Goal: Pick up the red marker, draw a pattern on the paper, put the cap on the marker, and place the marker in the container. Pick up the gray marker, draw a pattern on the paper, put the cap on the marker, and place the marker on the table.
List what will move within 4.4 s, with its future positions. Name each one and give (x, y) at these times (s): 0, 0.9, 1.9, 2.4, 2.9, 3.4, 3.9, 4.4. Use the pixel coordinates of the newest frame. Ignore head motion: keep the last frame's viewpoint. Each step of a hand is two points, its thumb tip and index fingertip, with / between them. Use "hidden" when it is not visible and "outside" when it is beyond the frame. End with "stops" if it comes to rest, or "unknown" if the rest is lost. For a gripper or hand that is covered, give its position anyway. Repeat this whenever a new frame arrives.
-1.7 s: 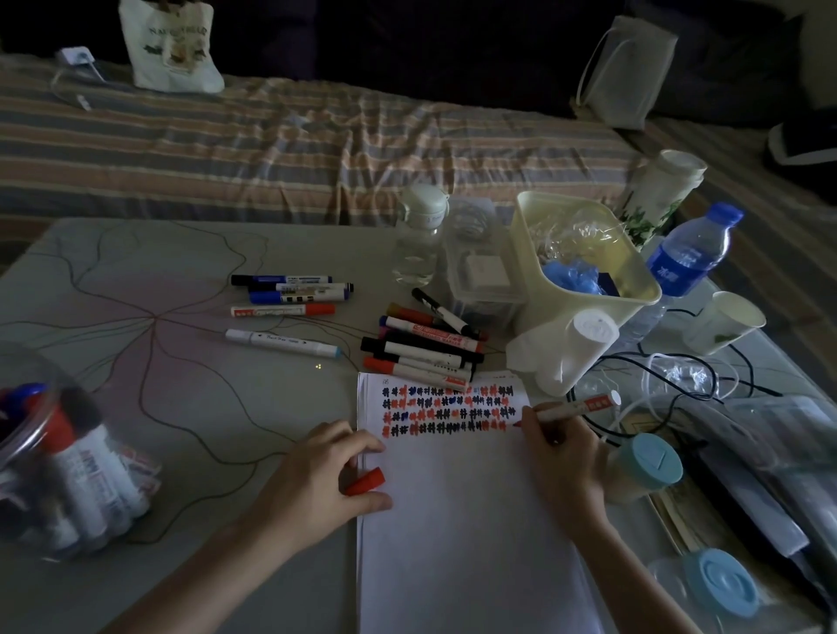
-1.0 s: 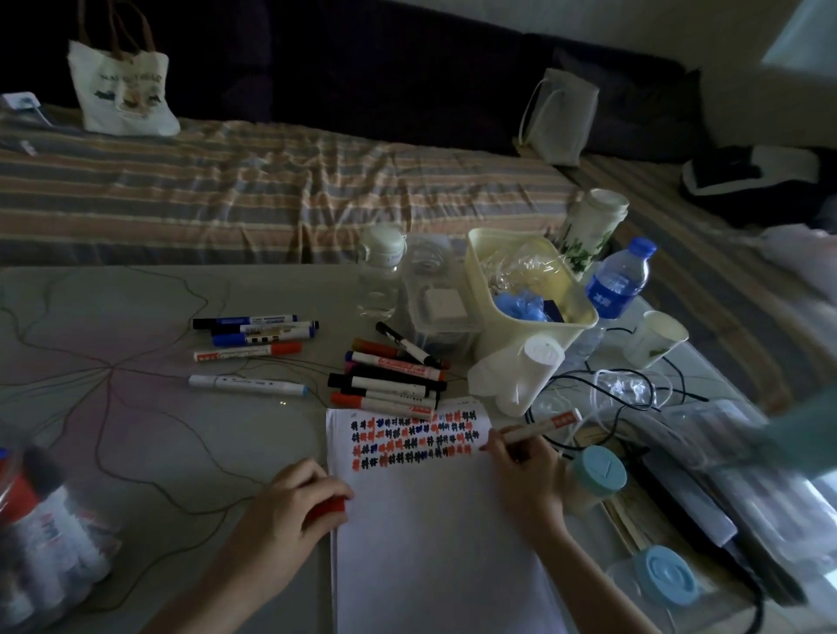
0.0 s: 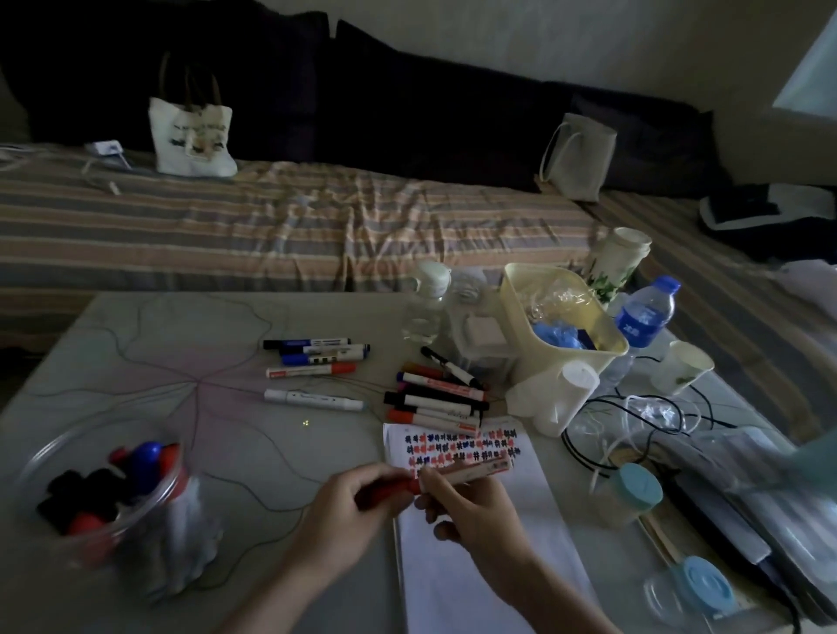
red marker with white barrel: (445, 477) (423, 479) (443, 366) stops
gray marker with light blue ends: (314, 400) (314, 400) (314, 400) (314, 400) (338, 406) (393, 468) (411, 461) (449, 488)
red marker cap: (383, 492) (376, 467) (422, 355) stops
left hand: (413, 496)/(419, 470) (393, 479)/(397, 462) (371, 493)/(369, 457) (357, 479)/(356, 448) (330, 461)/(323, 432) (364, 439)/(378, 438) (390, 435)/(415, 450) (434, 464)/(437, 471)
right hand: (420, 469)/(419, 489) (459, 476)/(455, 498) (449, 365)/(458, 367) (356, 404)/(351, 388) (365, 418)/(363, 418) (417, 494)/(410, 494) (406, 463)/(424, 502) (436, 488)/(442, 500)

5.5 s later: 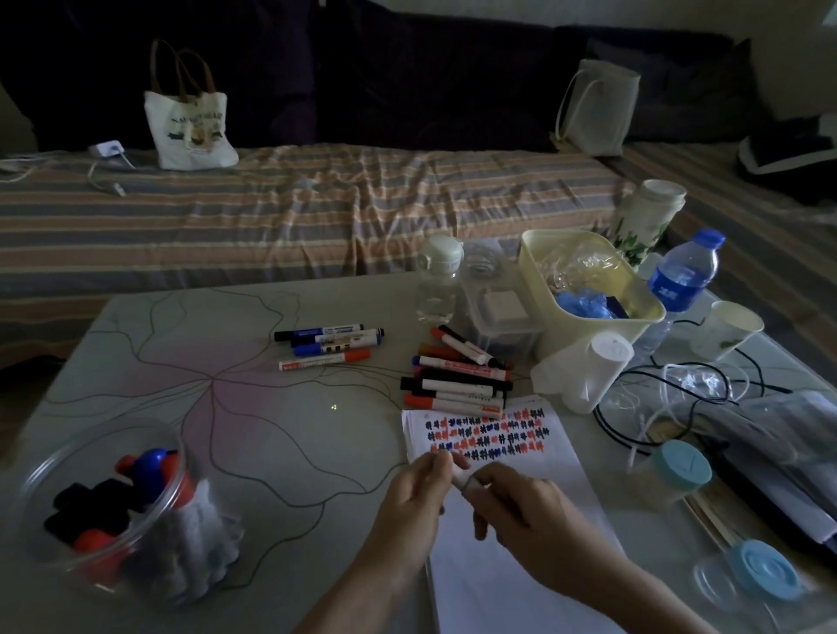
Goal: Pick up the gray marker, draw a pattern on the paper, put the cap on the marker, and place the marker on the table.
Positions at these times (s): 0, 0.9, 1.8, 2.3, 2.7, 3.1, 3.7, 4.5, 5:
gray marker with light blue ends: (471, 481) (569, 412) (608, 436) (609, 438) (607, 438) (596, 418) (531, 453) (514, 434) (458, 480)
gray marker cap with light blue tip: hidden (583, 419) (653, 431) (657, 435) (652, 438) (638, 414) (595, 450) (555, 390) (425, 446)
left hand: (449, 448)/(478, 467) (444, 489)/(434, 459) (458, 515)/(436, 451) (461, 514)/(437, 448) (460, 513)/(436, 447) (420, 473)/(427, 455) (426, 458)/(427, 448) (476, 478)/(473, 470) (436, 439)/(455, 439)
right hand: (467, 487)/(472, 509) (550, 454)/(551, 407) (563, 433)/(561, 446) (566, 436)/(563, 445) (565, 435)/(564, 442) (553, 419)/(550, 420) (496, 442)/(482, 449) (481, 440)/(476, 457) (459, 483)/(458, 502)

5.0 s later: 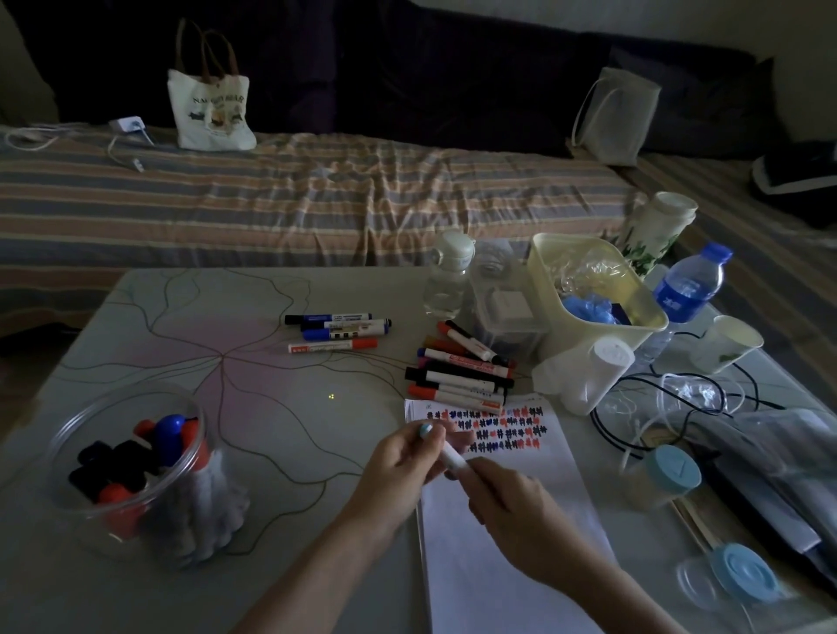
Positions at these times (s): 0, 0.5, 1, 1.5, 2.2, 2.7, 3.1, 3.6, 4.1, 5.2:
gray marker with light blue ends: (459, 465) (497, 484) (562, 444) (612, 436) (607, 443) (604, 444) (605, 445) (607, 445) (603, 444) (490, 439)
gray marker cap with light blue tip: (429, 431) (414, 443) (400, 453) (404, 459) (414, 468) (414, 467) (414, 468) (416, 472) (416, 470) (396, 450)
left hand: (439, 426)/(457, 428) (406, 420)/(429, 430) (416, 457)/(418, 464) (415, 457)/(415, 462) (424, 466)/(430, 452) (423, 468)/(428, 452) (423, 467)/(431, 451) (425, 471)/(435, 451) (423, 471)/(433, 452) (399, 450)/(408, 445)
right hand: (459, 470)/(456, 488) (494, 483)/(508, 499) (569, 454)/(566, 406) (569, 418)/(560, 409) (555, 439)/(559, 436) (555, 443)/(557, 441) (558, 443)/(559, 440) (560, 442)/(560, 442) (558, 440)/(559, 439) (456, 432)/(450, 441)

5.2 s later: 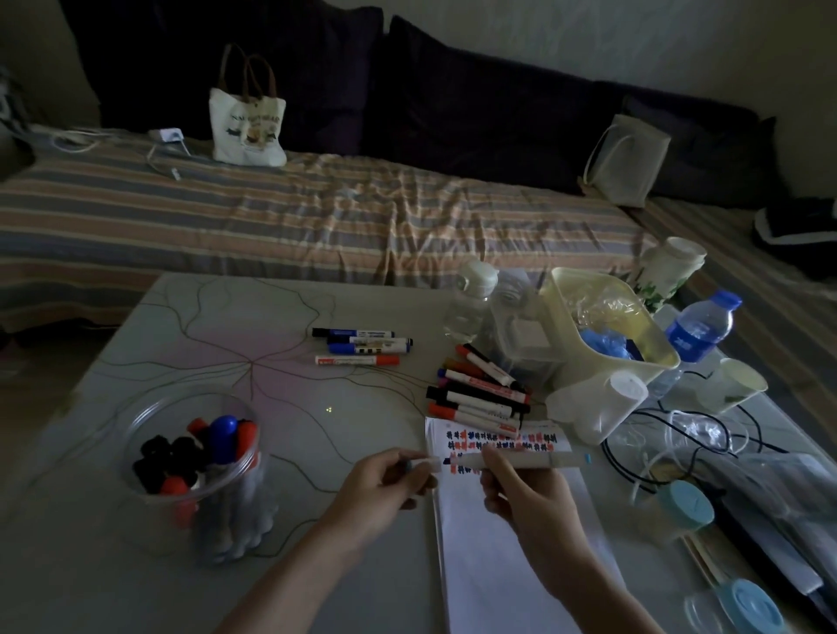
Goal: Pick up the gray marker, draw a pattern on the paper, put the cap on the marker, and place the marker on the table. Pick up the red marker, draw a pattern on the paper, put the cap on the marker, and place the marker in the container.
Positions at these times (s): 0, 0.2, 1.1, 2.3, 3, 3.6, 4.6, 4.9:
gray marker with light blue ends: (518, 460) (498, 463) (452, 483) (447, 357) (470, 355) stops
red marker with white barrel: (357, 359) (357, 359) (357, 359) (357, 359) (357, 359) (357, 359) (449, 461) (460, 526)
red marker cap: (387, 359) (387, 359) (387, 359) (387, 359) (387, 359) (387, 359) (406, 468) (422, 497)
left hand: (427, 465)/(436, 461) (434, 469)/(443, 467) (415, 468)/(426, 456) (387, 484)/(391, 475) (379, 482)/(389, 476) (381, 479)/(385, 473) (416, 485)/(411, 456) (436, 542)/(438, 529)
right hand: (486, 452)/(476, 460) (469, 458)/(463, 472) (475, 504)/(469, 506) (431, 387)/(429, 383) (486, 370)/(471, 365) (401, 376)/(384, 353) (435, 461)/(438, 470) (479, 551)/(475, 555)

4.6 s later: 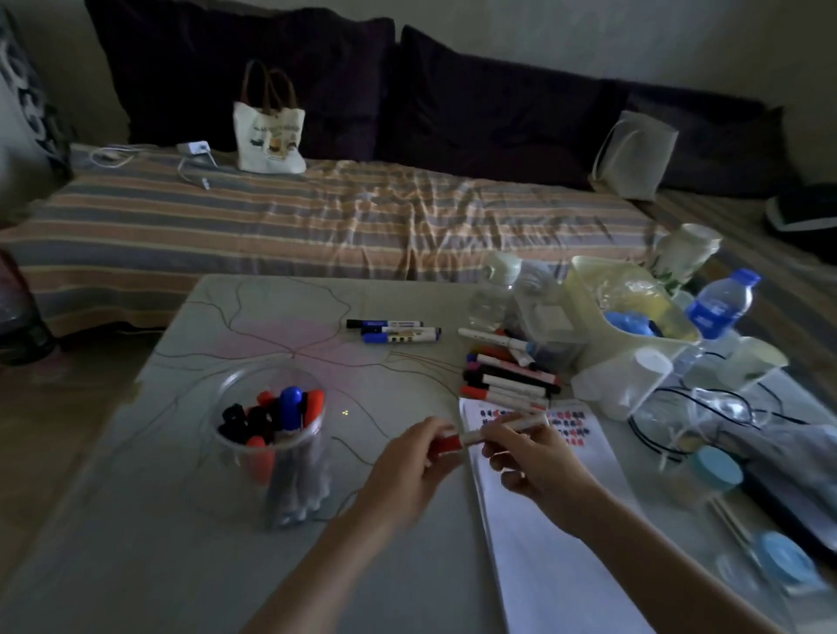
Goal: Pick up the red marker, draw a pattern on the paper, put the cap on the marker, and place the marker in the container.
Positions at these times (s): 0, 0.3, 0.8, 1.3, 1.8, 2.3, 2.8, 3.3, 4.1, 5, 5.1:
red marker with white barrel: (489, 433) (507, 493) (525, 523) (541, 546) (515, 495) (558, 487) (650, 422) (645, 433) (636, 433) (640, 432) (646, 433)
red marker cap: (446, 444) (465, 472) (485, 503) (511, 532) (494, 466) (475, 468) hidden hidden hidden hidden hidden
left hand: (464, 450)/(456, 426) (490, 495)/(490, 485) (508, 525)/(496, 519) (528, 542)/(510, 557) (497, 456)/(524, 468) (498, 472)/(491, 471) (505, 487)/(487, 441) (513, 505)/(490, 444) (514, 508)/(490, 445) (512, 505)/(489, 445) (499, 482)/(481, 444)
right hand: (480, 429)/(484, 437) (530, 502)/(525, 508) (518, 535)/(501, 525) (541, 548)/(549, 578) (512, 512)/(507, 534) (556, 489)/(533, 457) (617, 411)/(605, 420) (604, 433)/(601, 439) (599, 436)/(599, 449) (603, 435)/(605, 448) (607, 432)/(606, 444)

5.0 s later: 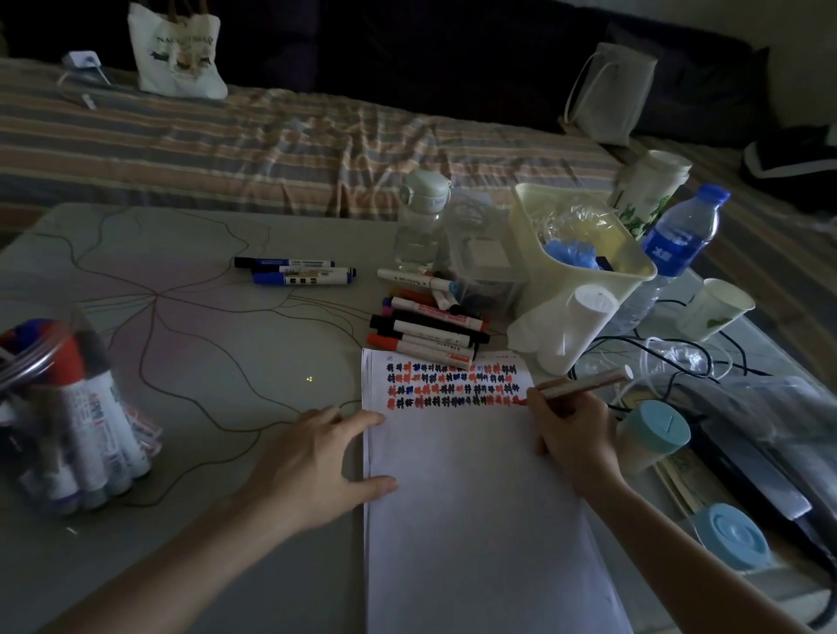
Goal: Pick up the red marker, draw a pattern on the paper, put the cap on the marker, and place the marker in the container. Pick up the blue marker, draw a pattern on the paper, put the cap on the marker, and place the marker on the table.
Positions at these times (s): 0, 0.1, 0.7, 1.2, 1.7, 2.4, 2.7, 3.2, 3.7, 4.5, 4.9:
red marker with white barrel: (578, 386) (584, 387) (489, 419) (457, 415) (448, 414) (227, 329) outside (78, 396) (74, 412) stops
blue marker with white barrel: (301, 277) (301, 277) (301, 277) (301, 277) (301, 277) (301, 277) (301, 277) (301, 277) (301, 277) (293, 289) (288, 344)
red marker cap: hidden hidden (368, 408) (374, 412) (373, 410) (100, 266) outside (11, 314) (28, 341) stops
left hand: (401, 477)/(386, 403) (388, 448)/(375, 402) (352, 411)/(348, 397) (345, 415)/(347, 401) (360, 416)/(360, 404) (83, 306)/outside outside outside (262, 413)/(284, 368) (265, 393)/(272, 369) (256, 386)/(260, 360)
right hand: (531, 389)/(533, 405) (535, 386)/(534, 400) (434, 416)/(420, 421) (406, 416)/(394, 423) (391, 417)/(386, 424) (222, 431)/(225, 431) (184, 381)/(173, 383) (299, 426)/(286, 436) (334, 393)/(323, 378) (313, 304)/(315, 287) (282, 341)/(300, 331)

